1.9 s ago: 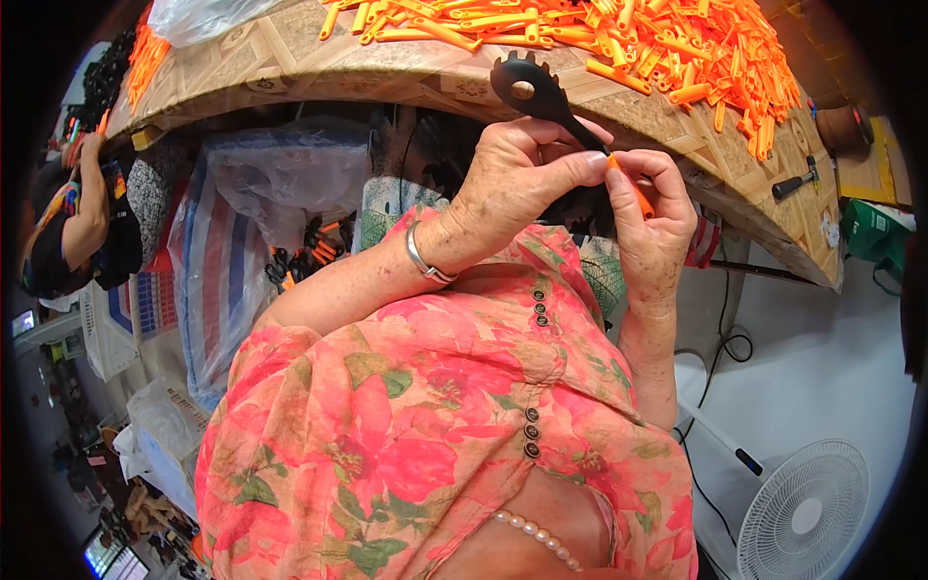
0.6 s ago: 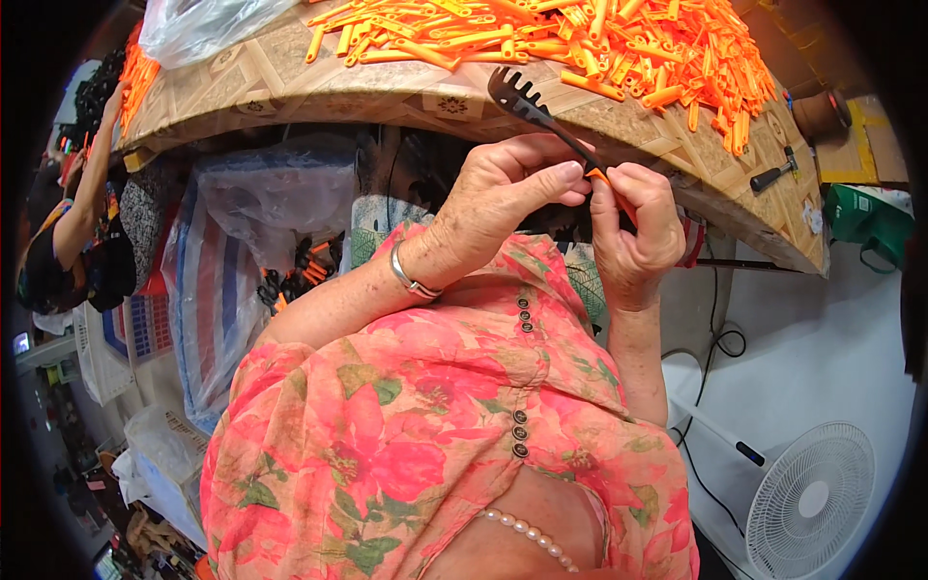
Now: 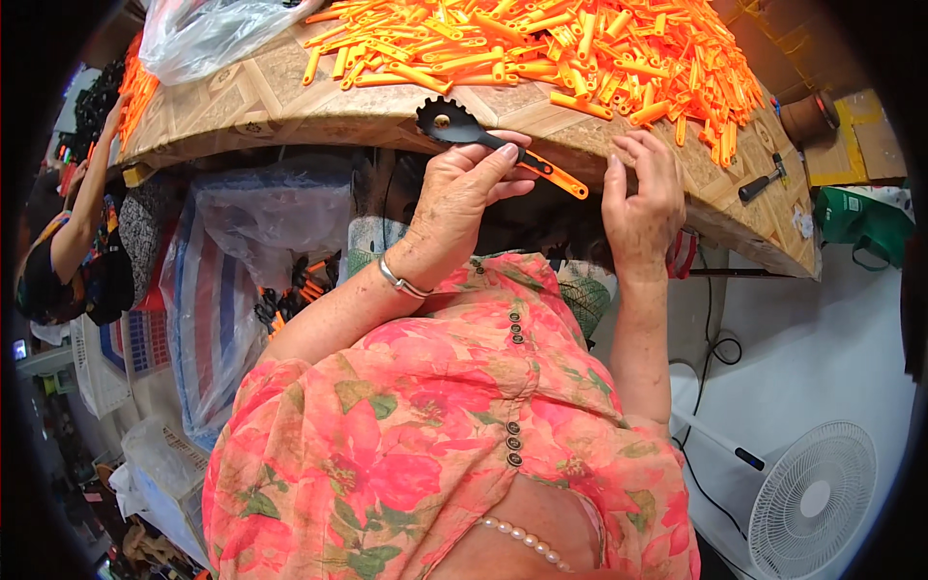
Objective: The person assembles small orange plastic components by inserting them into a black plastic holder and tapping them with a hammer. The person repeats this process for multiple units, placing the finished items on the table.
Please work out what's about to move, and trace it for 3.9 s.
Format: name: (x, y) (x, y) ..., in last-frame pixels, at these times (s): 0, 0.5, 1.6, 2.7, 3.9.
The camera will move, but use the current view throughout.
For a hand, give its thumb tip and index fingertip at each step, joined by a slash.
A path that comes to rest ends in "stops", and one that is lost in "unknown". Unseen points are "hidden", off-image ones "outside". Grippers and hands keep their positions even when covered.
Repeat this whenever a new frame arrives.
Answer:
black pasta spoon head: (458, 128) (453, 130) (466, 135) (480, 152) (471, 148)
orange handle half: (555, 175) (551, 173) (568, 178) (597, 220) (603, 214)
orange handle half: (580, 106) (574, 105) (562, 179) (595, 226) (602, 220)
left hand: (510, 149)/(526, 144) (500, 147)/(519, 145) (529, 165)/(541, 147) (558, 220)/(570, 191) (559, 191)/(571, 146)
right hand: (616, 159)/(622, 140) (602, 118)/(605, 103) (565, 189)/(569, 164) (567, 219)/(580, 198) (574, 215)/(589, 202)

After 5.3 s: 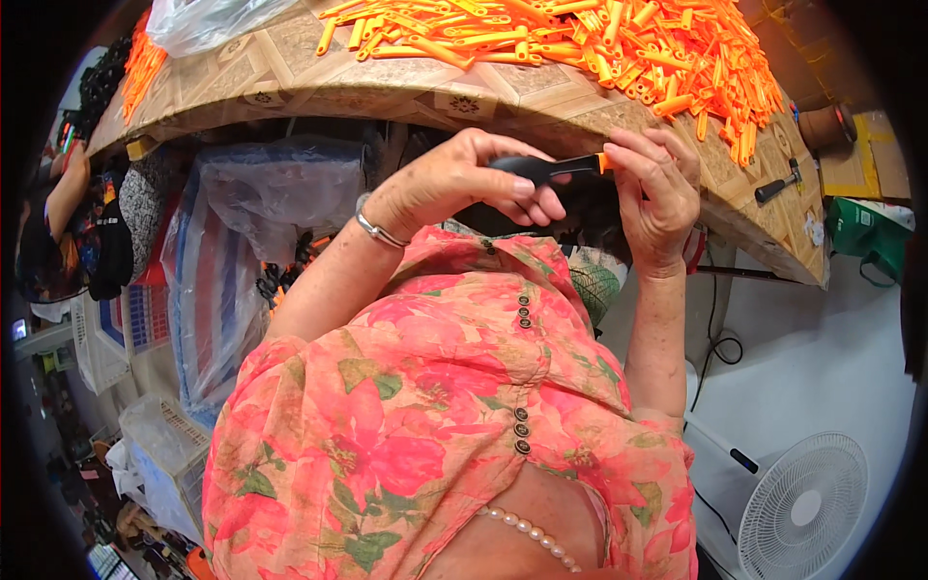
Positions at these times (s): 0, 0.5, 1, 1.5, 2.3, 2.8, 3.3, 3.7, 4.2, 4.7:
black pasta spoon head: (528, 170) (528, 171) (528, 167) (529, 163) (530, 160) (530, 160) (521, 166) (509, 164) (341, 219) hidden
orange handle half: (615, 161) (578, 101) (571, 95) (564, 87) (563, 81) (560, 78) (558, 89) (546, 91) (376, 133) hidden
orange handle half: (613, 164) (576, 101) (569, 95) (562, 87) (561, 81) (559, 78) (557, 89) (544, 91) (371, 134) hidden
small black-handled hammer: (777, 186) (777, 186) (786, 193) (709, 224) (595, 153) (599, 153) (617, 151) (599, 139) (741, 181) (769, 174)
left hand: (531, 180)/(559, 175) (551, 172)/(561, 165) (543, 146)/(556, 149) (541, 128)/(556, 133) (541, 121)/(557, 134) (540, 120)/(557, 134) (535, 125)/(551, 137) (524, 125)/(542, 132) (347, 186)/(371, 178) (286, 140)/(287, 117)
right hand: (620, 163)/(613, 148) (741, 159)/(759, 148) (776, 211)/(780, 209) (686, 226)/(682, 197) (604, 169)/(597, 157) (605, 169)/(599, 158) (613, 167)/(604, 162) (604, 158)/(599, 143) (733, 178)/(731, 163) (768, 172)/(779, 171)

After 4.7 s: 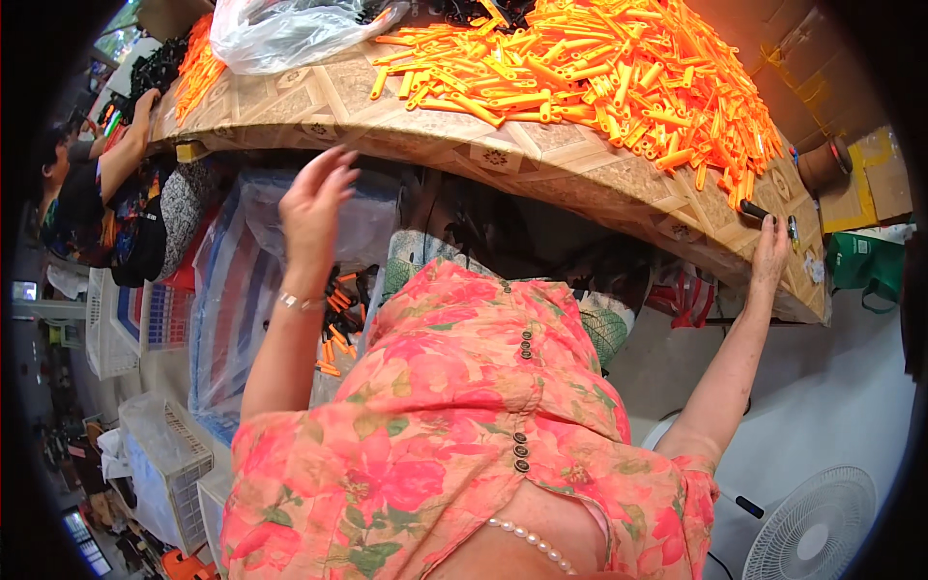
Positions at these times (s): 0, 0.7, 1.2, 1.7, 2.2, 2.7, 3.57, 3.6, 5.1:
orange handle half: (476, 110) (500, 100) (595, 128) (629, 156) (622, 157) (653, 156) (634, 211) (631, 213) hidden
black pasta spoon head: hidden hidden hidden hidden outside (542, 41) (577, 133) (574, 134) (554, 156)
left hand: (337, 171)/(338, 151) (508, 89)/(515, 67) (585, 138)/(592, 132) outside outside (492, 14)/(536, 29) (600, 152)/(607, 159) (601, 156)/(605, 161) (585, 167)/(587, 162)
right hand: (766, 215)/(778, 214) (756, 225)/(773, 219) (584, 137)/(582, 120) (624, 154)/(615, 146) (616, 157)/(607, 149) (645, 161)/(631, 145) (621, 204)/(621, 200) (618, 205)/(620, 200) (657, 131)/(679, 123)

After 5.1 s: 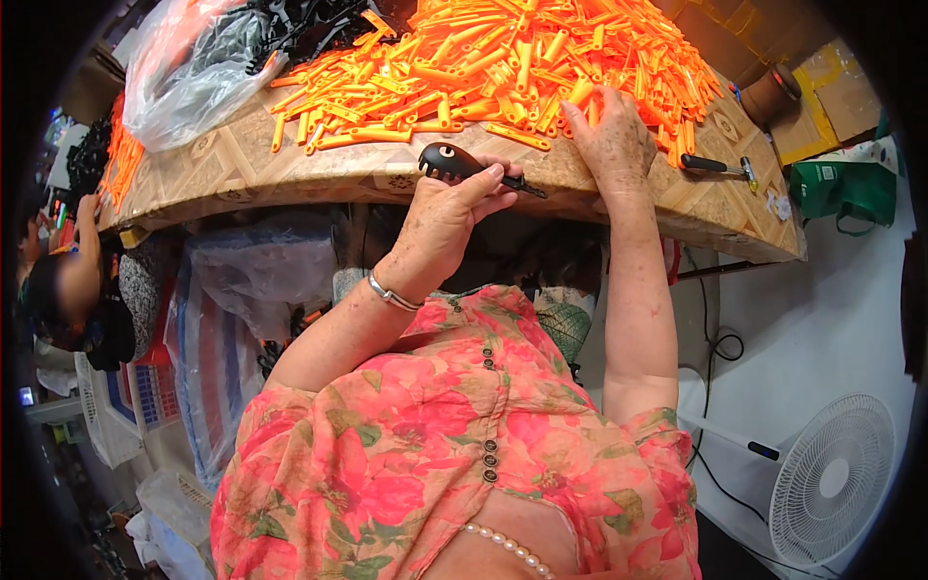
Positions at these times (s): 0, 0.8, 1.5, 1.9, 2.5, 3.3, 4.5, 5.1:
black pasta spoon head: (461, 165) (447, 165) (443, 157) (461, 164) (454, 166) (463, 174) (484, 167) (486, 180)
orange handle half: hidden hidden (631, 114) (648, 186) (653, 169) (562, 226) (567, 241) (570, 261)
left hand: (495, 169)/(499, 161) (482, 165)/(486, 158) (477, 158)/(478, 151) (493, 166)/(496, 162) (486, 166)/(490, 156) (507, 189)/(516, 175) (531, 208)/(538, 203) (547, 260)/(544, 240)
right hand: (575, 105)/(600, 90) (502, 87)/(515, 73) (644, 129)/(643, 114) (656, 158)/(639, 151) (652, 175)/(663, 172) (554, 219)/(554, 192) (546, 228)/(552, 224) (549, 252)/(558, 256)

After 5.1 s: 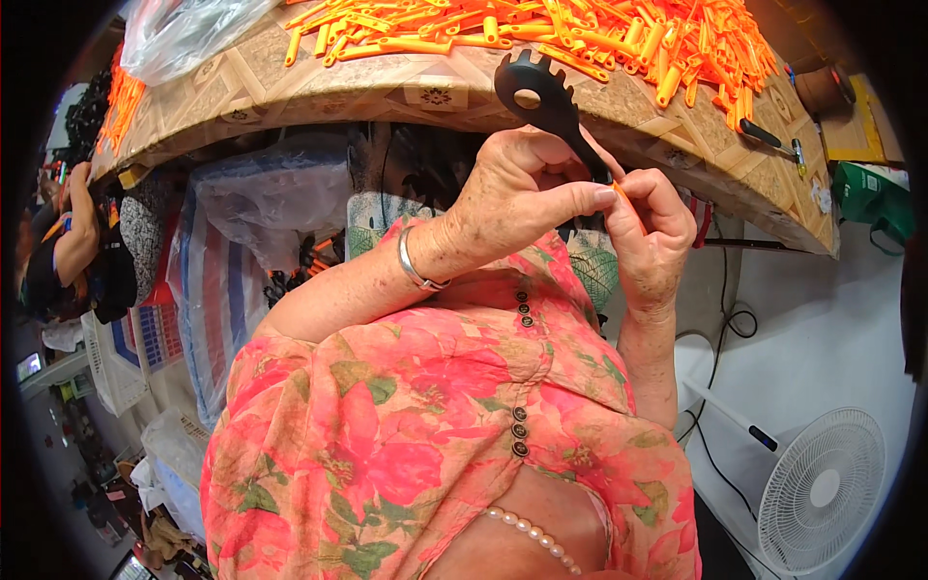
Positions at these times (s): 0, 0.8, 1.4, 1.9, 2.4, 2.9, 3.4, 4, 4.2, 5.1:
black pasta spoon head: (544, 100) (531, 100) (529, 101) (530, 100) (507, 207) (507, 148) (509, 135) (498, 215) (497, 225) (533, 200)
orange handle half: (628, 206) (600, 182) (602, 181) (618, 189) (635, 198) (557, 115) (545, 102) (597, 162) (600, 175) (598, 197)
orange handle half: (574, 64) (574, 64) (574, 64) (574, 64) (574, 64) (574, 64) (612, 91) (595, 186) (594, 195) (598, 205)
left hand: (607, 201)/(604, 177) (581, 151)/(596, 163) (590, 163)/(600, 162) (587, 181)/(591, 166) (554, 148)/(610, 198) (528, 155)/(548, 137) (522, 140)/(537, 129) (552, 191)/(570, 189) (556, 202)/(571, 201) (556, 206)/(562, 196)
right hand: (606, 193)/(614, 198) (602, 189)/(601, 195) (599, 179)/(601, 180) (585, 181)/(593, 189) (608, 197)/(618, 192) (602, 92)/(601, 64) (627, 102)/(626, 89) (607, 194)/(606, 172) (606, 202)/(606, 181) (587, 217)/(592, 187)

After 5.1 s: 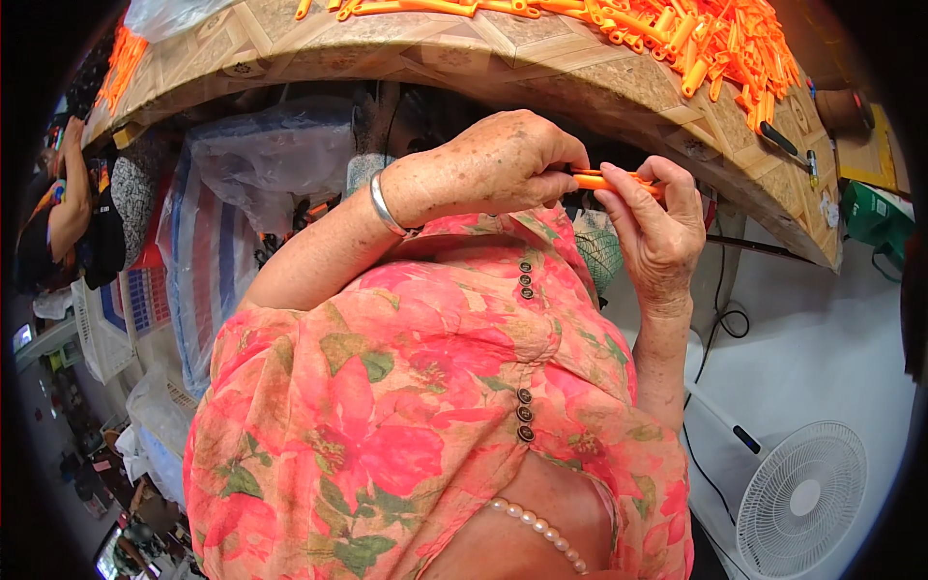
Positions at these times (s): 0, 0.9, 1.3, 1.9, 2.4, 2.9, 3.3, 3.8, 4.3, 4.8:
black pasta spoon head: (548, 173) (551, 174) (487, 206) (486, 210) (522, 196) (560, 184) (551, 160) (539, 131) (526, 203) (534, 184)
orange handle half: (616, 177) (617, 181) (589, 185) (598, 186) (602, 191) (611, 194) (600, 190) (583, 69) (638, 134) (633, 122)
orange handle half: (616, 184) (616, 192) (621, 190) (598, 190) (600, 195) (610, 200) (602, 194) (585, 68) (647, 140) (636, 123)
left hand: (572, 181)/(578, 172) (571, 187)/(578, 174) (556, 200)/(564, 201) (558, 205)/(563, 202) (571, 200)/(559, 189) (572, 197)/(572, 184) (566, 190)/(569, 178) (576, 111)/(581, 112) (607, 166)/(622, 173) (582, 168)/(609, 147)
right hand: (602, 196)/(611, 166) (598, 200)/(608, 170) (610, 206)/(618, 174) (590, 202)/(590, 174) (583, 202)/(585, 179) (590, 204)/(601, 184) (588, 195)/(598, 192) (780, 131)/(787, 131) (659, 139)/(679, 85) (647, 105)/(641, 90)

